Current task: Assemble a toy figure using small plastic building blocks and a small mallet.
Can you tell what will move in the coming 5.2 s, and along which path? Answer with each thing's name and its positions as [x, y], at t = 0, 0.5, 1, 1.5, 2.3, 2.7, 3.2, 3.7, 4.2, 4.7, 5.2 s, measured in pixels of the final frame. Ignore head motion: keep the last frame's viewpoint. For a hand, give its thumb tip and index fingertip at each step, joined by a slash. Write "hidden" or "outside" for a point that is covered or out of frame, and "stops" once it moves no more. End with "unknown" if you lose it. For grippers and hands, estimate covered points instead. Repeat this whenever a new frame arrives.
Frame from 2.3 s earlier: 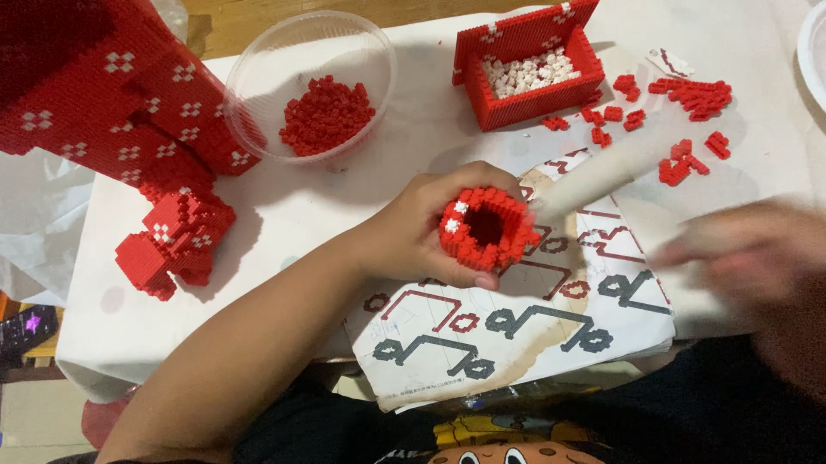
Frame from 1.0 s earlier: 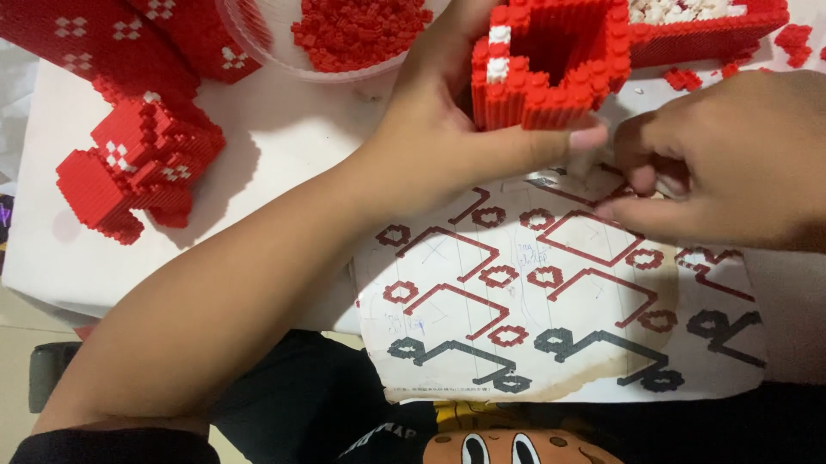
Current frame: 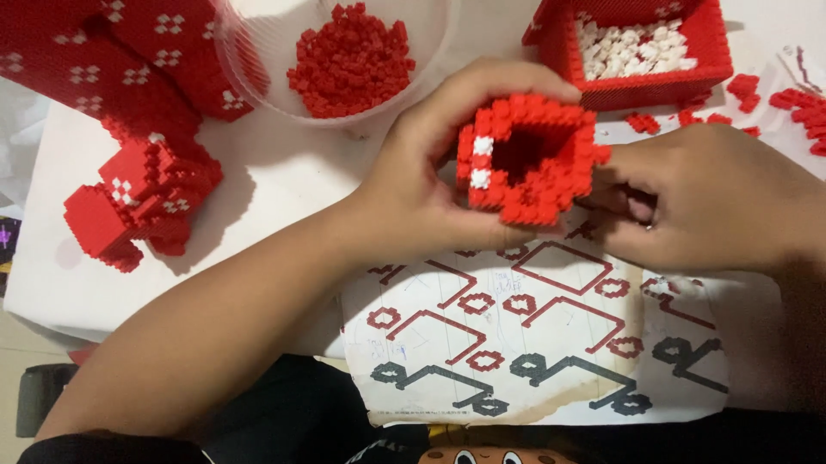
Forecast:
hollow red block assembly with white studs: [529, 160] [522, 172] [512, 137] [502, 131] [510, 147] [509, 154] [532, 211] [549, 217] stops
small red block piece: hidden hidden hidden hidden [738, 82] [765, 67] [809, 41] [596, 172] [592, 158] [583, 141] [588, 159]
left hand: [553, 227]/[557, 85] [534, 237]/[561, 100] [509, 190]/[526, 100] [522, 201]/[527, 86] [536, 227]/[547, 106] [534, 235]/[550, 107] [528, 295]/[587, 152] [589, 210]/[599, 143] [574, 192]/[577, 126] [564, 163]/[574, 109] [570, 173]/[574, 146]
right hand: [612, 230]/[636, 217] [690, 97]/[744, 121] [730, 72]/[736, 88] [709, 101]/[740, 111] [731, 76]/[753, 101] [697, 103]/[687, 95] [785, 70]/[824, 32] [582, 202]/[620, 172] [605, 149]/[613, 134] [589, 162]/[618, 116] [586, 173]/[593, 140]

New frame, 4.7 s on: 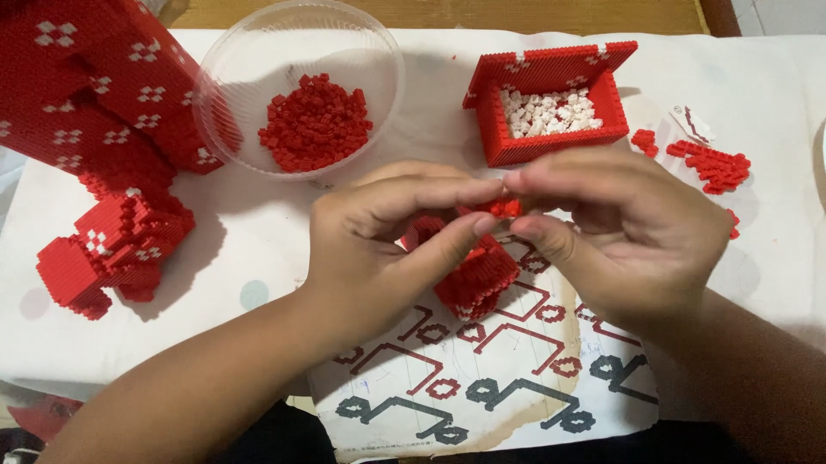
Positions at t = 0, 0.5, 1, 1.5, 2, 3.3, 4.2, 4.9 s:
small red block piece: [505, 208] [510, 222] [522, 240] [518, 241] [495, 211] [514, 241] [507, 196] [515, 223]
left hand: [489, 227]/[491, 184] [496, 235]/[495, 214] [500, 261]/[504, 249] [503, 253]/[503, 233] [491, 227]/[490, 192] [506, 251]/[503, 240] [490, 212]/[491, 188] [500, 227]/[501, 211]
right hand: [515, 222]/[533, 186] [512, 233]/[516, 204] [513, 239]/[526, 236] [505, 236]/[524, 241] [506, 233]/[493, 228] [520, 222]/[527, 236] [507, 214]/[513, 167] [517, 221]/[522, 211]

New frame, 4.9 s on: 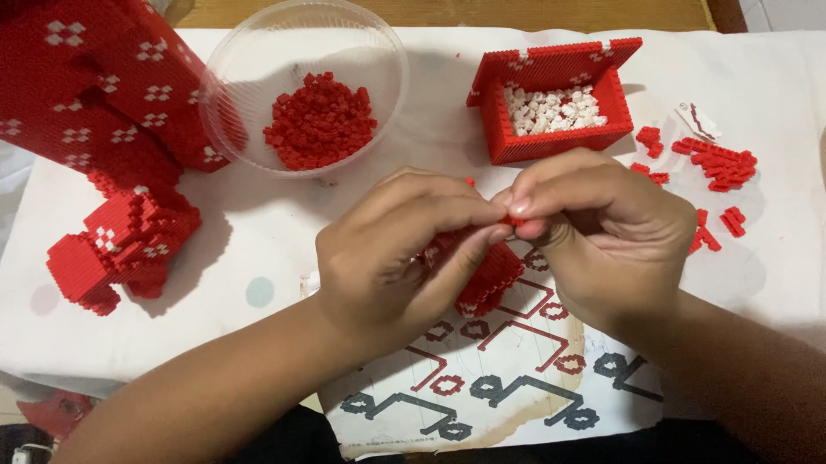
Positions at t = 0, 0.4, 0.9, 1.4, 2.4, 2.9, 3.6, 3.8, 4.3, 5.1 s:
hollow red block assembly with white studs: [483, 275] [483, 275] [483, 275] [483, 275] [475, 262] [470, 247] [490, 239] [492, 229] [495, 229] [493, 237]
small red block piece: [514, 220] [516, 219] [519, 226] [529, 219] [555, 187] [565, 174] [572, 258] hidden hidden hidden
left hand: [499, 225]/[499, 209] [499, 220]/[500, 204] [502, 226]/[507, 209] [488, 202]/[490, 179] [470, 327]/[502, 212] [479, 320]/[490, 177] [467, 288]/[496, 178] [468, 266]/[487, 171] [473, 298]/[497, 172] [489, 324]/[486, 177]
right hand: [517, 219]/[522, 208] [522, 213]/[526, 212] [524, 214]/[528, 220] [539, 220]/[523, 231] [584, 200]/[582, 201] [575, 176]/[587, 156] [564, 260]/[576, 239] [531, 279]/[537, 267] [530, 282]/[531, 272] [522, 302]/[531, 293]

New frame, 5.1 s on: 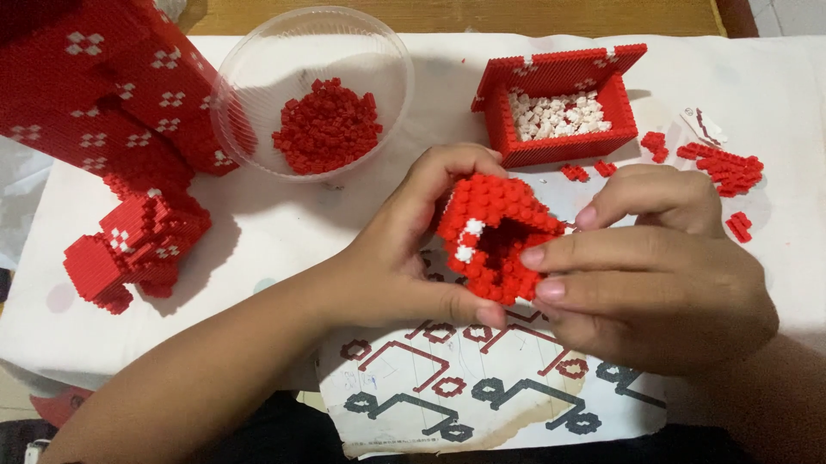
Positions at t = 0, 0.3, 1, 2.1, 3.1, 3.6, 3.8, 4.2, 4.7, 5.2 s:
hollow red block assembly with white studs: [501, 237] [495, 235] [489, 229] [453, 188] [451, 217] [461, 226] stops
left hand: [496, 323]/[495, 178] [494, 321]/[483, 178] [499, 315]/[491, 170] [473, 233]/[472, 150] [474, 289]/[450, 177] [471, 306]/[456, 170] [474, 316]/[460, 169] [475, 315]/[460, 167] [477, 316]/[463, 170] [479, 307]/[462, 168]
right hand: [530, 302]/[538, 293] [523, 308]/[531, 294] [524, 302]/[530, 284] [496, 210]/[515, 206] [509, 253]/[519, 243] [520, 274]/[534, 261] [516, 286]/[538, 281] [517, 287]/[540, 278] [518, 293]/[532, 279] [523, 290]/[518, 265]

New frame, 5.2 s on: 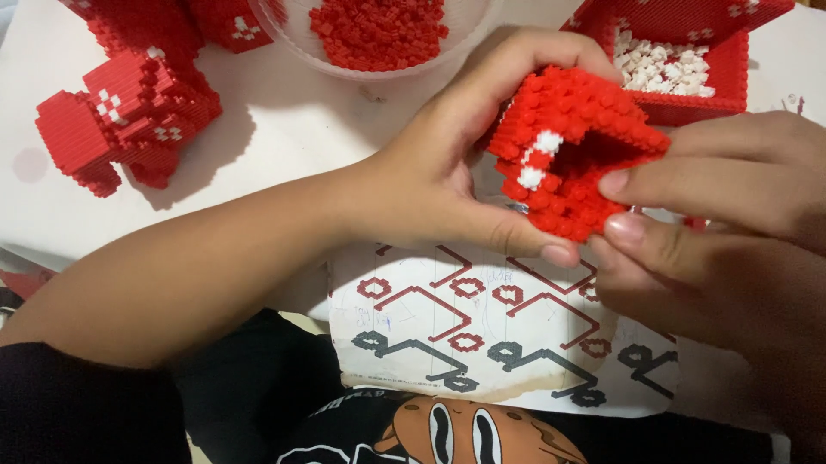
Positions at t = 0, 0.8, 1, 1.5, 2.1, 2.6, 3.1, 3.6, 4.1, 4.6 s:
hollow red block assembly with white studs: [576, 152] [568, 186] [565, 188] [570, 212] [555, 222] [552, 216] [558, 207] [554, 202] [564, 225] [557, 96]
left hand: [565, 252]/[595, 69] [592, 168]/[610, 182] [602, 174]/[630, 182] [553, 150]/[609, 226] [570, 139]/[619, 207] [570, 122]/[622, 211] [577, 116]/[632, 193] [578, 131]/[605, 227] [595, 160]/[604, 258] [516, 3]/[630, 50]
right hand: [594, 242]/[619, 211] [600, 201]/[636, 149] [602, 205]/[631, 157] [594, 262]/[631, 160] [572, 217]/[641, 207] [590, 211]/[616, 203] [598, 213]/[645, 161] [605, 207]/[635, 175] [591, 231]/[602, 171] [610, 246]/[693, 73]

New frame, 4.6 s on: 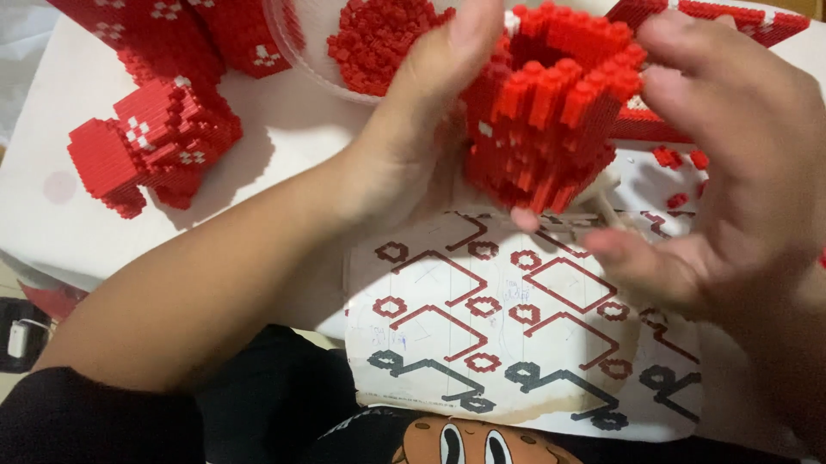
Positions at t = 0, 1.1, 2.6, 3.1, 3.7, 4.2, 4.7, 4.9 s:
hollow red block assembly with white studs: [549, 106] [520, 81] [531, 260] [533, 252] [537, 244] [536, 233] [542, 234] [537, 218]
left hand: [503, 26]/[618, 63] [375, 10]/[554, 33] [488, 345]/[573, 227] [490, 340]/[566, 222] [486, 329]/[572, 212] [489, 307]/[582, 202] [508, 326]/[596, 204] [510, 307]/[580, 182]
right hand: [604, 247]/[675, 84] [592, 149]/[567, 172] [438, 45]/[442, 33] [435, 32]/[446, 33] [439, 40]/[464, 38] [442, 15]/[467, 28] [621, 33]/[628, 61] [693, 138]/[689, 123]

